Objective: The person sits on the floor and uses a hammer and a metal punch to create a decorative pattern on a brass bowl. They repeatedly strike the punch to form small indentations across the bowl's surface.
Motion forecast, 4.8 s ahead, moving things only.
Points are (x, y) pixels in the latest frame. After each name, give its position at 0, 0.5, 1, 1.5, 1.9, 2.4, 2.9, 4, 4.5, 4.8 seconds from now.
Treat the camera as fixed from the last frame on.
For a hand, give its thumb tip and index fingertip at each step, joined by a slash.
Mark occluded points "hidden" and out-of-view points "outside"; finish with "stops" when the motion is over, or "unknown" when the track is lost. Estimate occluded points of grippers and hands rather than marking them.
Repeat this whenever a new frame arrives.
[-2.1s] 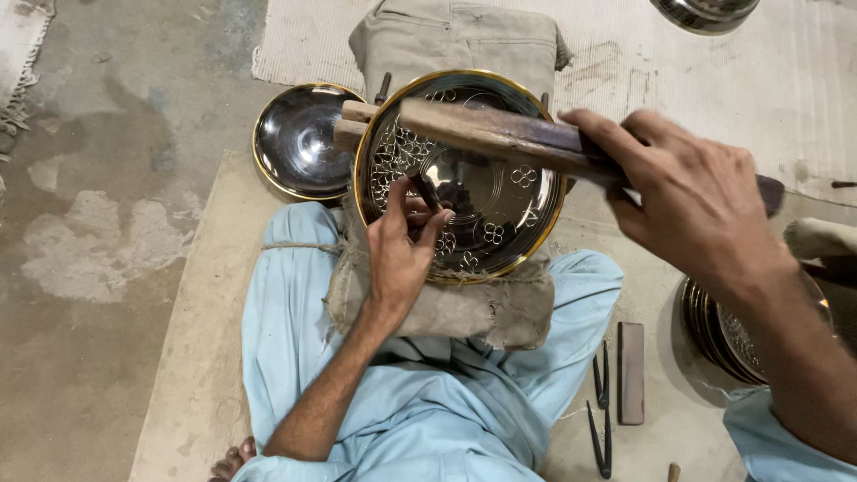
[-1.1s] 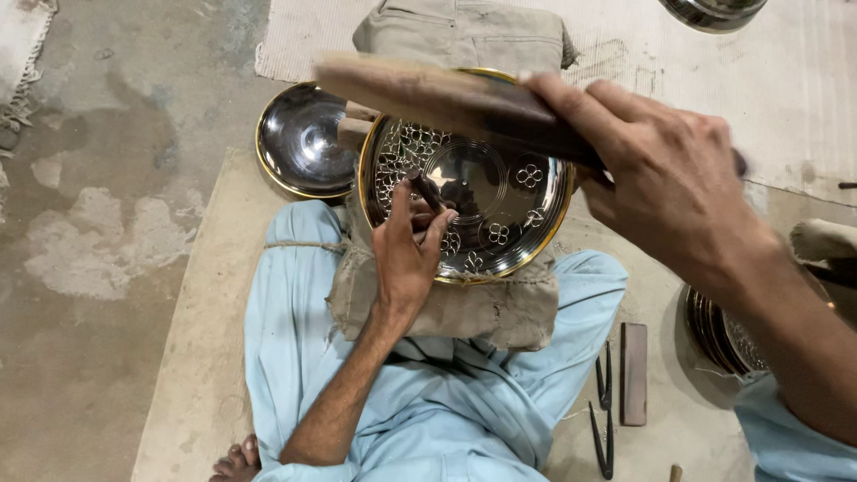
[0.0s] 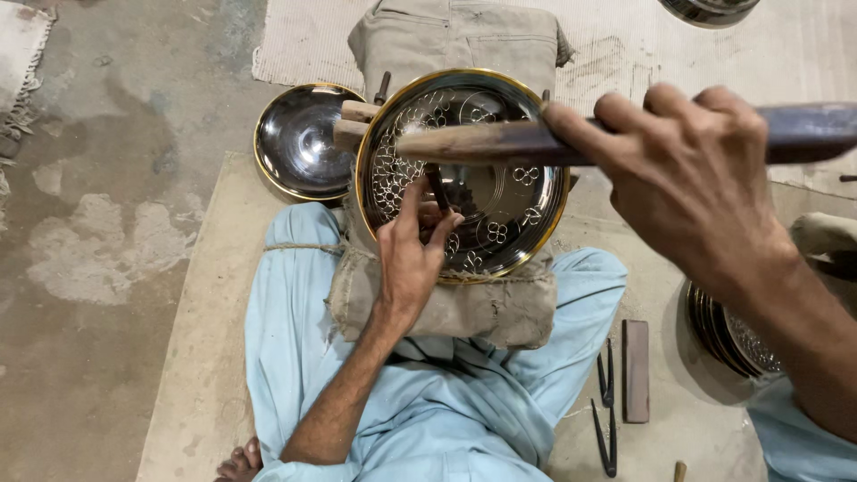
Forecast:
long wooden mallet stick: (616, 139) (584, 169) (628, 265) (642, 274) (588, 261) (603, 268) (577, 280) (589, 278) (591, 279) (584, 276)
small dark metal punch: (438, 189) (464, 192) (502, 232) (502, 231) (489, 217) (496, 220) (506, 237) (498, 234) (472, 217) (488, 229)
left hand: (455, 217)/(438, 180) (461, 222)/(467, 176) (473, 245)/(515, 228) (474, 247)/(510, 221) (472, 243)/(503, 199) (474, 247)/(507, 205) (473, 254)/(515, 229) (472, 248)/(511, 223) (453, 245)/(483, 206) (454, 246)/(494, 222)
right hand: (609, 144)/(562, 109) (626, 224)/(627, 164) (597, 288)/(618, 271) (599, 292)/(625, 274) (610, 304)/(618, 263) (607, 293)/(605, 258) (594, 318)/(603, 286) (600, 314)/(609, 288) (589, 322)/(602, 282) (585, 317)/(599, 278)

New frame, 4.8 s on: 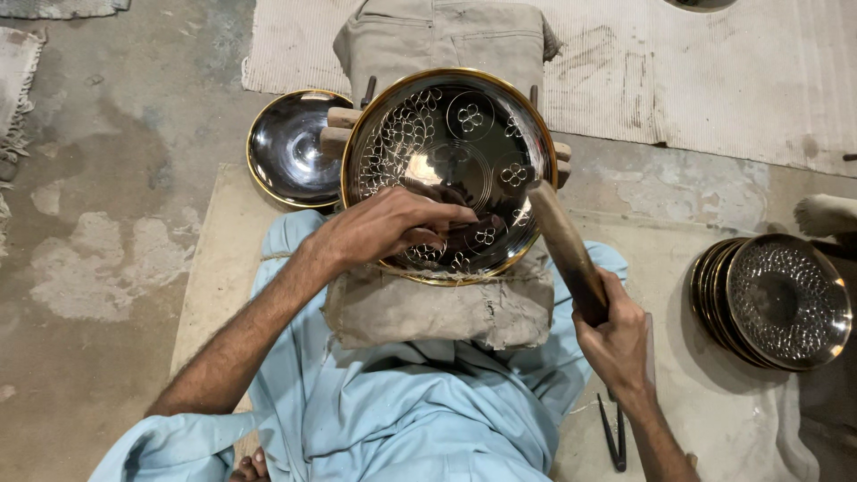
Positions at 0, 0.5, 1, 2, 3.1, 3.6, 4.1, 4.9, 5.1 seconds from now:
long wooden mallet stick: (574, 265) (554, 266) (555, 234) (534, 173) (575, 270) (611, 263) (604, 255) (596, 160) (558, 165)
small dark metal punch: (471, 222) (468, 229) (450, 203) (434, 203) (466, 220) (469, 222) (461, 218) (435, 199) (426, 200)
left hand: (439, 241)/(477, 215) (430, 226)/(477, 216) (429, 236)/(450, 189) (425, 233)/(434, 186) (437, 243)/(472, 208) (429, 243)/(470, 208) (437, 243)/(464, 204) (430, 235)/(429, 185) (423, 229)/(422, 186)
right hand: (579, 307)/(589, 266) (575, 302)/(579, 272) (587, 265)/(589, 229) (560, 228)/(562, 150) (590, 314)/(597, 276) (585, 292)/(600, 265) (578, 287)/(589, 260) (600, 221)/(615, 154) (603, 197)/(586, 141)

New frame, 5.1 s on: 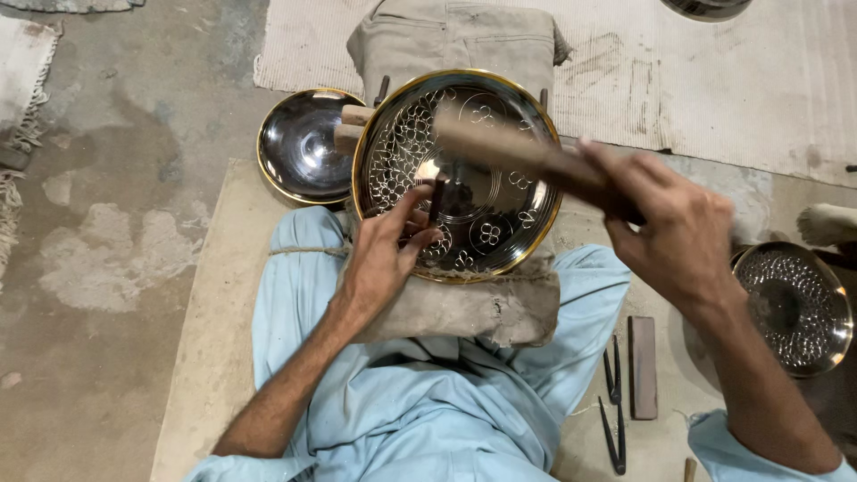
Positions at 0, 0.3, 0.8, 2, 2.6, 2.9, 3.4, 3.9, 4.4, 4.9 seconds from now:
long wooden mallet stick: (569, 171) (549, 125) (534, 128) (627, 219) (593, 240) (582, 190) (579, 204) (548, 167) (585, 196) (610, 288)
small dark metal punch: (437, 202) (420, 199) (417, 202) (467, 223) (447, 202) (448, 205) (444, 205) (389, 188) (473, 214) (516, 256)
left hand: (433, 231)/(433, 188) (434, 229)/(416, 187) (436, 228)/(412, 187) (453, 247)/(478, 205) (446, 236)/(444, 186) (441, 234)/(442, 185) (440, 240)/(438, 193) (405, 223)/(381, 171) (466, 255)/(471, 198) (486, 274)/(527, 243)
right hand: (613, 204)/(598, 148) (594, 178)/(581, 107) (588, 180)/(565, 110) (601, 265)/(617, 235) (603, 282)/(614, 227) (621, 238)/(603, 179) (616, 227)/(577, 181) (546, 222)/(566, 185) (563, 250)/(589, 227) (591, 321)/(625, 284)

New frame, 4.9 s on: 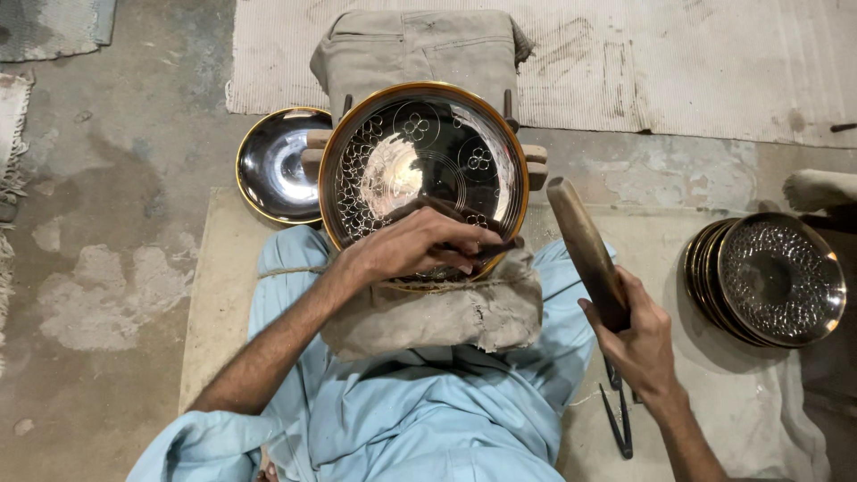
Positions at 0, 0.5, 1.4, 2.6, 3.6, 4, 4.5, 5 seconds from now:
long wooden mallet stick: (596, 270) (592, 297) (629, 236) (579, 151) (628, 174) (596, 233) (599, 275) (601, 275)
small dark metal punch: (495, 249) (500, 266) (482, 226) (442, 208) (461, 222) (466, 228) (481, 225) (500, 246)
left hand: (468, 270)/(504, 235) (457, 267)/(502, 252) (463, 261)/(489, 217) (452, 243)/(437, 198) (460, 253)/(467, 206) (461, 253)/(472, 209) (468, 252)/(493, 211) (467, 262)/(505, 236)
right hand: (582, 305)/(610, 265) (606, 312)/(621, 285) (612, 283)/(650, 234) (605, 205)/(588, 128) (630, 239)/(649, 168) (624, 261)/(617, 215) (614, 313)/(618, 254) (594, 312)/(619, 271)

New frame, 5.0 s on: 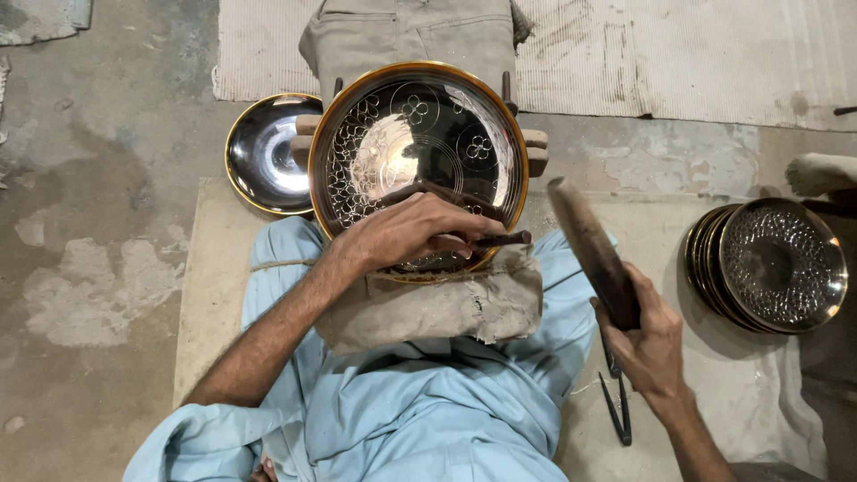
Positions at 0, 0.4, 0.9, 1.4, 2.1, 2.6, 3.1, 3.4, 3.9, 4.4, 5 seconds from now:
long wooden mallet stick: (604, 268) (637, 291) (634, 270) (629, 227) (589, 226) (560, 155) (582, 136) (594, 146) (598, 178) (591, 225) (632, 242)
small dark metal punch: (502, 240) (505, 256) (501, 236) (480, 216) (462, 212) (416, 202) (416, 199) (427, 198) (445, 200) (466, 213) (486, 232)
left hand: (468, 255)/(507, 229) (468, 257)/(506, 240) (454, 251)/(497, 218) (454, 239)/(480, 198) (449, 238)/(468, 196) (437, 224)/(409, 186) (438, 222)/(413, 187) (442, 226)/(417, 184) (443, 231)/(440, 187) (455, 245)/(468, 199) (452, 256)/(487, 221)
right hand: (597, 305)/(623, 264) (598, 303)/(629, 289) (607, 297)/(628, 270) (612, 272)/(645, 215) (622, 263)/(608, 211) (607, 191)/(575, 129) (582, 155)/(527, 139) (600, 155)/(542, 128) (613, 200)/(575, 155) (616, 256)/(611, 206) (600, 277)/(625, 237)

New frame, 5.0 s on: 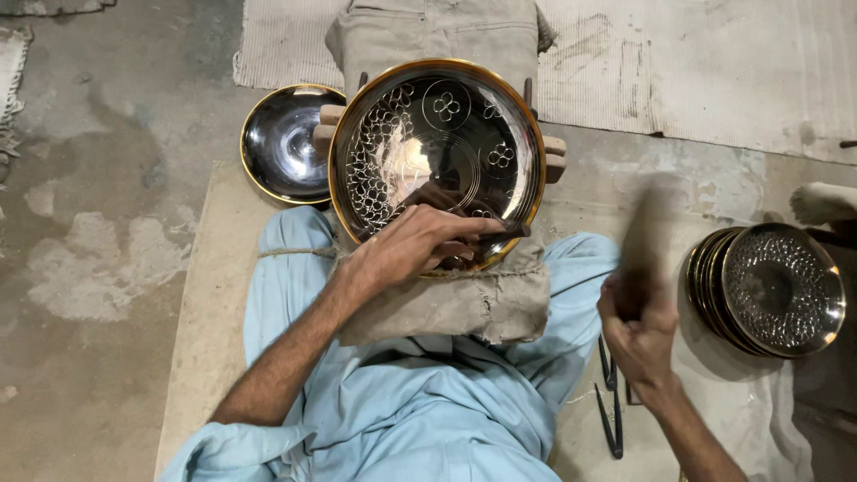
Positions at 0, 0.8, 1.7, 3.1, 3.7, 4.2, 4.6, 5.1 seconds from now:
long wooden mallet stick: (641, 254) (583, 267) (560, 130) (540, 121) (603, 126) (590, 114) (617, 161) (617, 219)
small dark metal punch: (501, 234) (492, 234) (412, 206) (414, 212) (426, 208) (431, 200) (449, 200) (476, 208)
left hand: (465, 255)/(503, 223) (450, 258)/(493, 225) (436, 229)/(409, 198) (440, 225)/(416, 203) (450, 230)/(423, 203) (447, 231)/(424, 186) (452, 229)/(444, 184) (467, 241)/(480, 194)
right hand: (607, 287)/(635, 249) (601, 297)/(604, 252) (581, 157)/(548, 121) (568, 136)/(510, 88) (590, 125)/(535, 115) (620, 153)/(581, 77) (625, 174)/(580, 136) (635, 243)/(634, 197)

